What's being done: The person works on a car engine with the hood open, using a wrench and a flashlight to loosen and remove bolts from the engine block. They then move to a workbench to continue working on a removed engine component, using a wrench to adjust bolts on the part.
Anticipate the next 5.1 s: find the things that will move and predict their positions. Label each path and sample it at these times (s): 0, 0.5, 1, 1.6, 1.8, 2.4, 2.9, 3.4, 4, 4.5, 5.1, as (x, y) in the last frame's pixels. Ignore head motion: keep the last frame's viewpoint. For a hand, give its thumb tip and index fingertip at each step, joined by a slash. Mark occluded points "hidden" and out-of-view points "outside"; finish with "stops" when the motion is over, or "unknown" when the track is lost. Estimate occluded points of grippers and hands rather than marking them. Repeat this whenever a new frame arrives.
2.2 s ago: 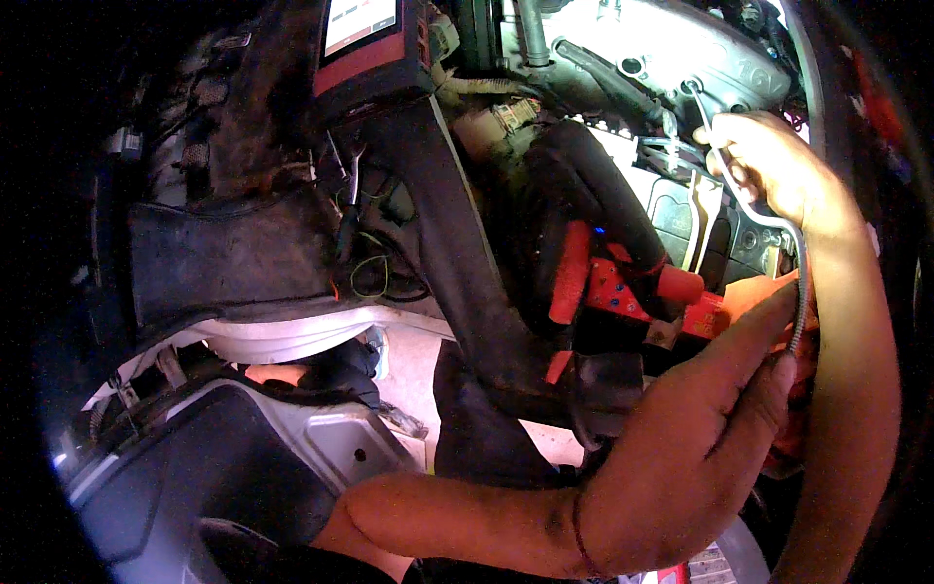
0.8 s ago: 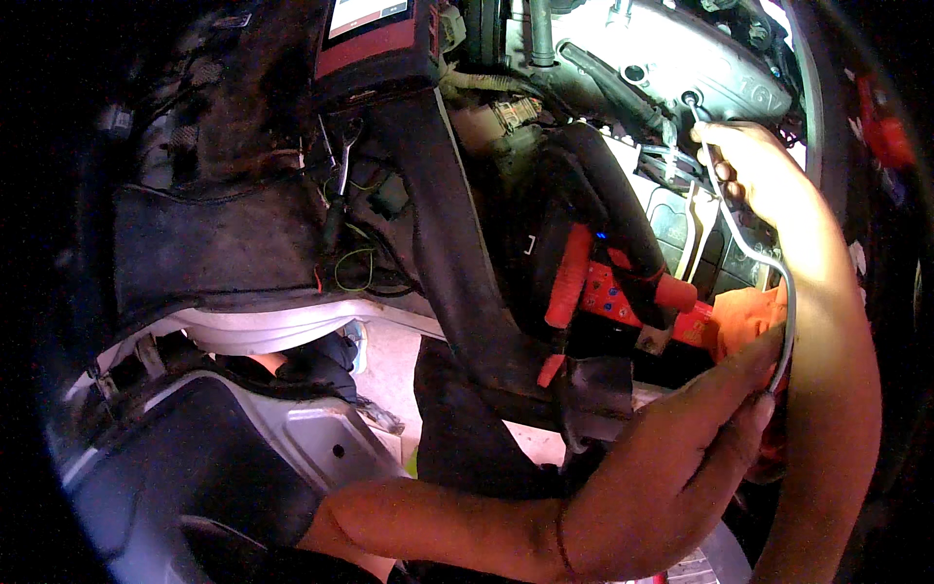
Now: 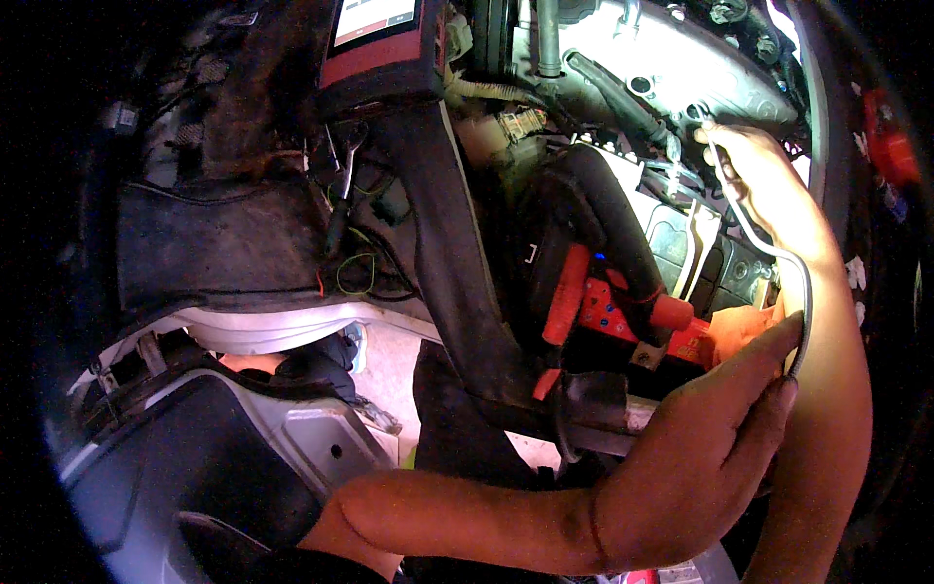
flexible metal magnetic pickup tool: (791, 257) (776, 306) (770, 347) (764, 319) (774, 288) (772, 319) (775, 294) (792, 216) (770, 275) (771, 277) (779, 305)
left hand: (792, 374)/(799, 318) (757, 462)/(796, 386) (732, 500)/(778, 418) (741, 467)/(782, 381) (769, 423)/(807, 323) (751, 472)/(793, 381) (758, 422)/(771, 346) (782, 311)/(785, 258) (750, 406)/(782, 338) (757, 428)/(799, 338) (746, 468)/(787, 378)
right hand: (706, 133)/(715, 158) (709, 143)/(714, 161) (721, 129)/(717, 150) (703, 128)/(698, 148) (703, 129)/(702, 151) (713, 131)/(706, 148) (704, 127)/(695, 150) (702, 118)/(695, 141) (712, 128)/(702, 146) stops

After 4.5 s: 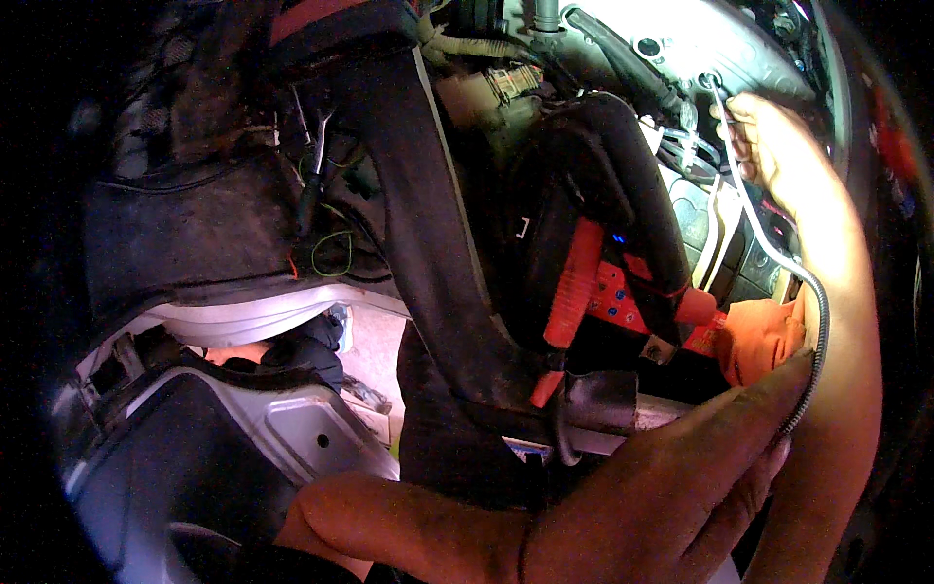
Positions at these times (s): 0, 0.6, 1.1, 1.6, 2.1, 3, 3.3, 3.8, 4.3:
flexible metal magnetic pickup tool: (800, 270) (804, 300) (803, 309) (797, 266) (803, 285) (788, 328) (782, 349) (801, 285) (766, 128)
left hand: (799, 466)/(859, 368) (777, 502)/(834, 408) (792, 514)/(845, 399) (810, 446)/(834, 332) (792, 491)/(862, 382) (747, 512)/(798, 414) (735, 523)/(789, 438) (789, 455)/(818, 372) (808, 194)/(797, 222)
right hand: (729, 102)/(720, 116) (729, 98)/(716, 111) (732, 82)/(710, 101) (718, 93)/(705, 104) (724, 93)/(713, 103) (730, 85)/(716, 103) (719, 82)/(709, 102) (714, 89)/(703, 106) (700, 86)/(689, 96)

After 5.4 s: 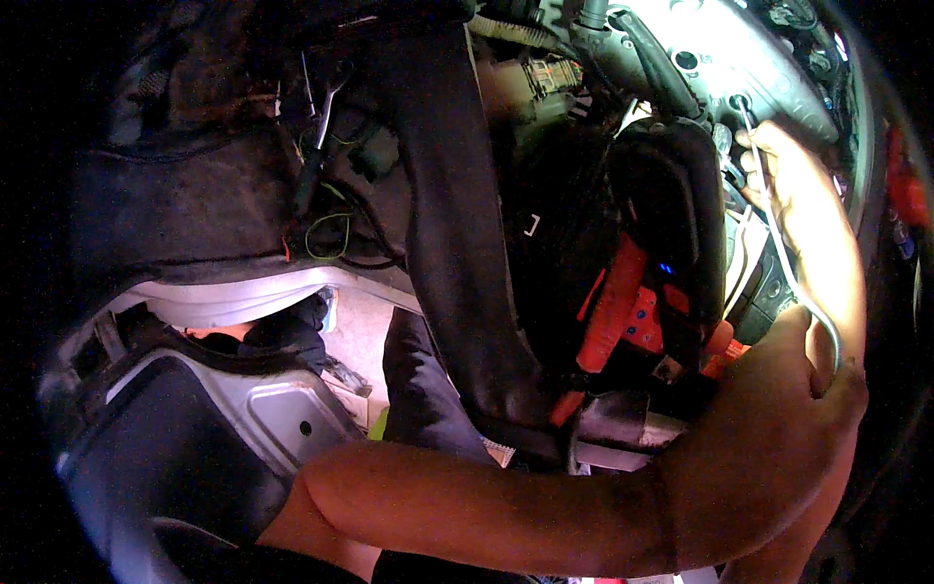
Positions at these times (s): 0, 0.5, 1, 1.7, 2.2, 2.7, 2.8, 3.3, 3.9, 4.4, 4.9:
flexible metal magnetic pickup tool: (811, 308) (808, 329) (803, 348) (805, 322) (789, 341) (789, 351) (793, 354) (793, 333) (799, 329) (796, 353) (802, 374)
left hand: (840, 399)/(840, 379) (854, 402)/(845, 391) (844, 407)/(828, 406) (853, 367)/(827, 384) (832, 397)/(807, 387) (844, 427)/(818, 439) (851, 428)/(823, 433) (846, 377)/(824, 394) (846, 385)/(825, 405) (848, 426)/(823, 449) (866, 435)/(836, 444)
right hand: (756, 130)/(739, 139) (758, 141)/(744, 152) (766, 148)/(753, 159) (755, 137)/(741, 148) (761, 145)/(744, 155) (757, 149)/(747, 161) (757, 150)/(748, 162) (751, 146)/(747, 162) (750, 147)/(749, 163) (756, 143)/(749, 156) (765, 135)/(750, 155)

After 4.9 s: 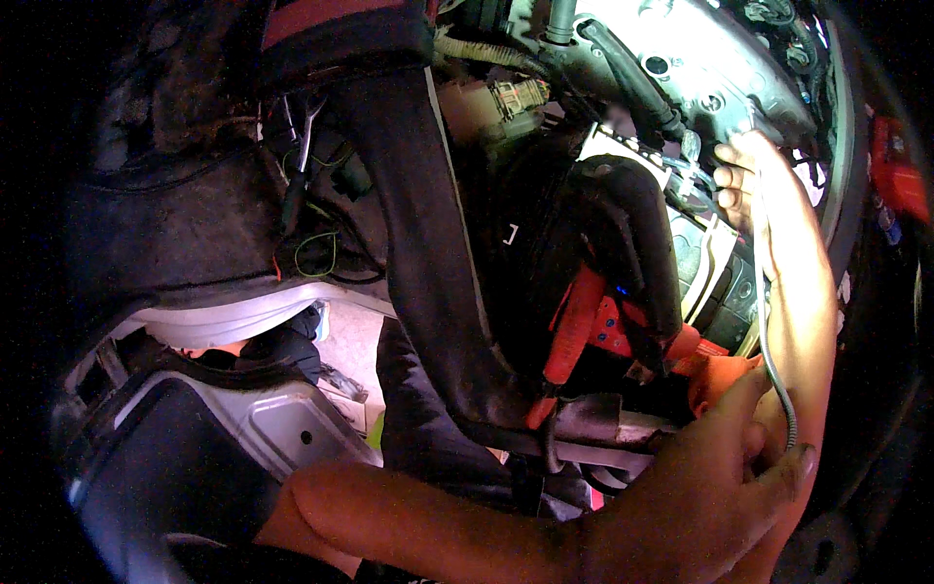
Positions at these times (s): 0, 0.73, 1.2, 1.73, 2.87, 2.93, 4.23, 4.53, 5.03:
flexible metal magnetic pickup tool: (772, 372) (764, 316) (765, 348) (765, 332) (765, 345) (763, 346) (738, 379) (736, 409) hidden
left hand: (830, 437)/(801, 444) (816, 359)/(795, 380) (817, 397)/(799, 401) (812, 380)/(791, 405) (809, 407)/(802, 389) (811, 402)/(803, 390) (795, 458)/(781, 441) outside/(749, 546) unknown
right hand: (736, 135)/(723, 154) (720, 121)/(710, 135) (737, 111)/(715, 124) (722, 114)/(708, 125) (724, 102)/(701, 114) (724, 100)/(701, 112) (723, 106)/(712, 121) (754, 106)/(745, 128) unknown

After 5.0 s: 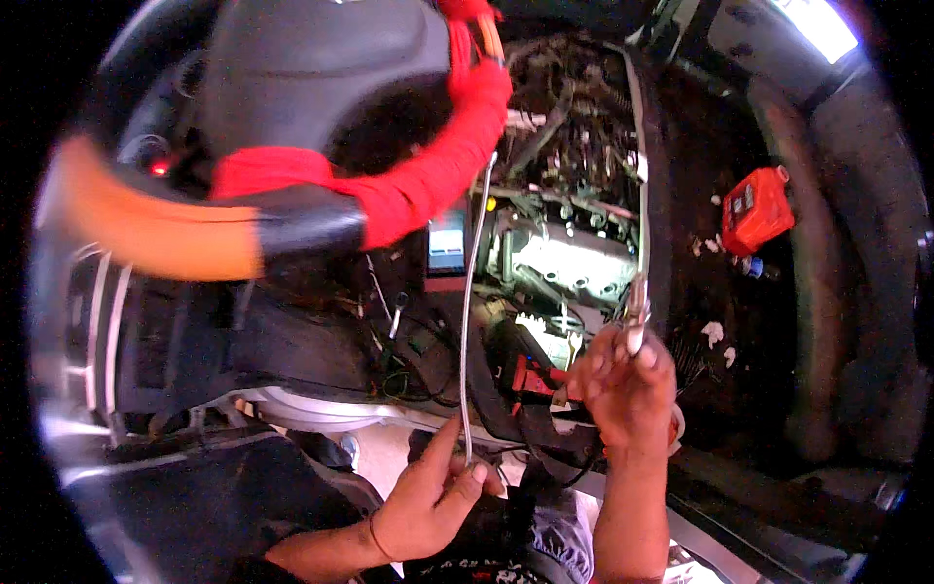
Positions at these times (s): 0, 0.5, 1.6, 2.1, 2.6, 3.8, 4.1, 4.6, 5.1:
flexible metal magnetic pickup tool: (464, 358) outside (262, 564) hidden hidden (399, 452) (516, 475) (564, 404) (624, 364)
spark plug: (636, 314) outside (524, 501) outside outside hidden hidden hidden hidden
left hand: (484, 472)/(468, 411) outside outside/(238, 511) unknown
right hand: (658, 349)/(617, 357) outside (541, 552)/(531, 551) outside outside (404, 314)/(409, 317) (523, 357)/(491, 357) (599, 325)/(591, 334) (627, 309)/(629, 314)

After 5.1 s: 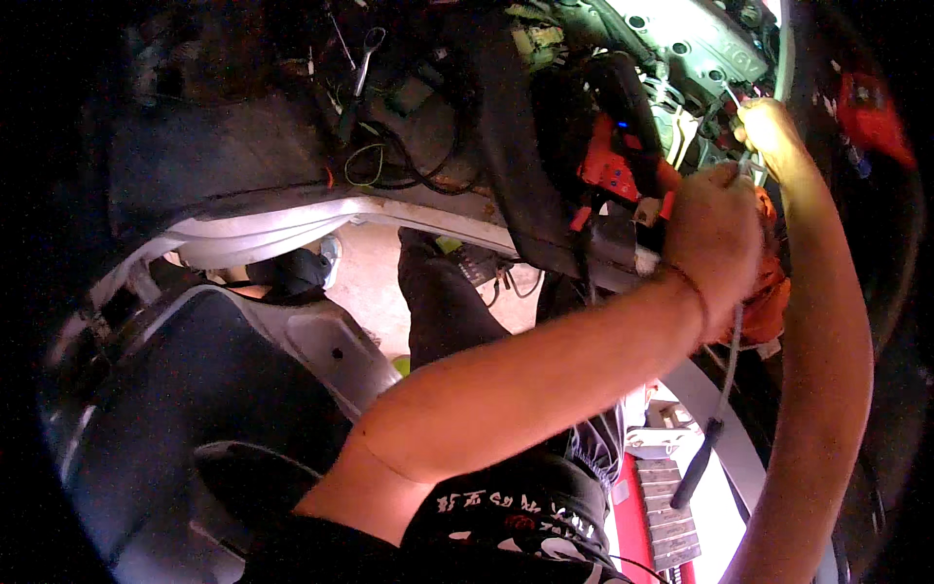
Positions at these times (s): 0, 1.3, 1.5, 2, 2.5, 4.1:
flexible metal magnetic pickup tool: (746, 182) (744, 136) (746, 139) (750, 131) (753, 141) (766, 179)
left hand: (749, 184)/(761, 203) (759, 152)/(758, 162) (757, 153)/(757, 162) (766, 191)/(765, 185) (769, 193)/(761, 188) (750, 213)/(748, 216)
right hand: (737, 107)/(737, 116) (723, 79)/(718, 87) (723, 77)/(718, 85) (728, 71)/(723, 77) (729, 71)/(724, 76) (736, 67)/(731, 76)

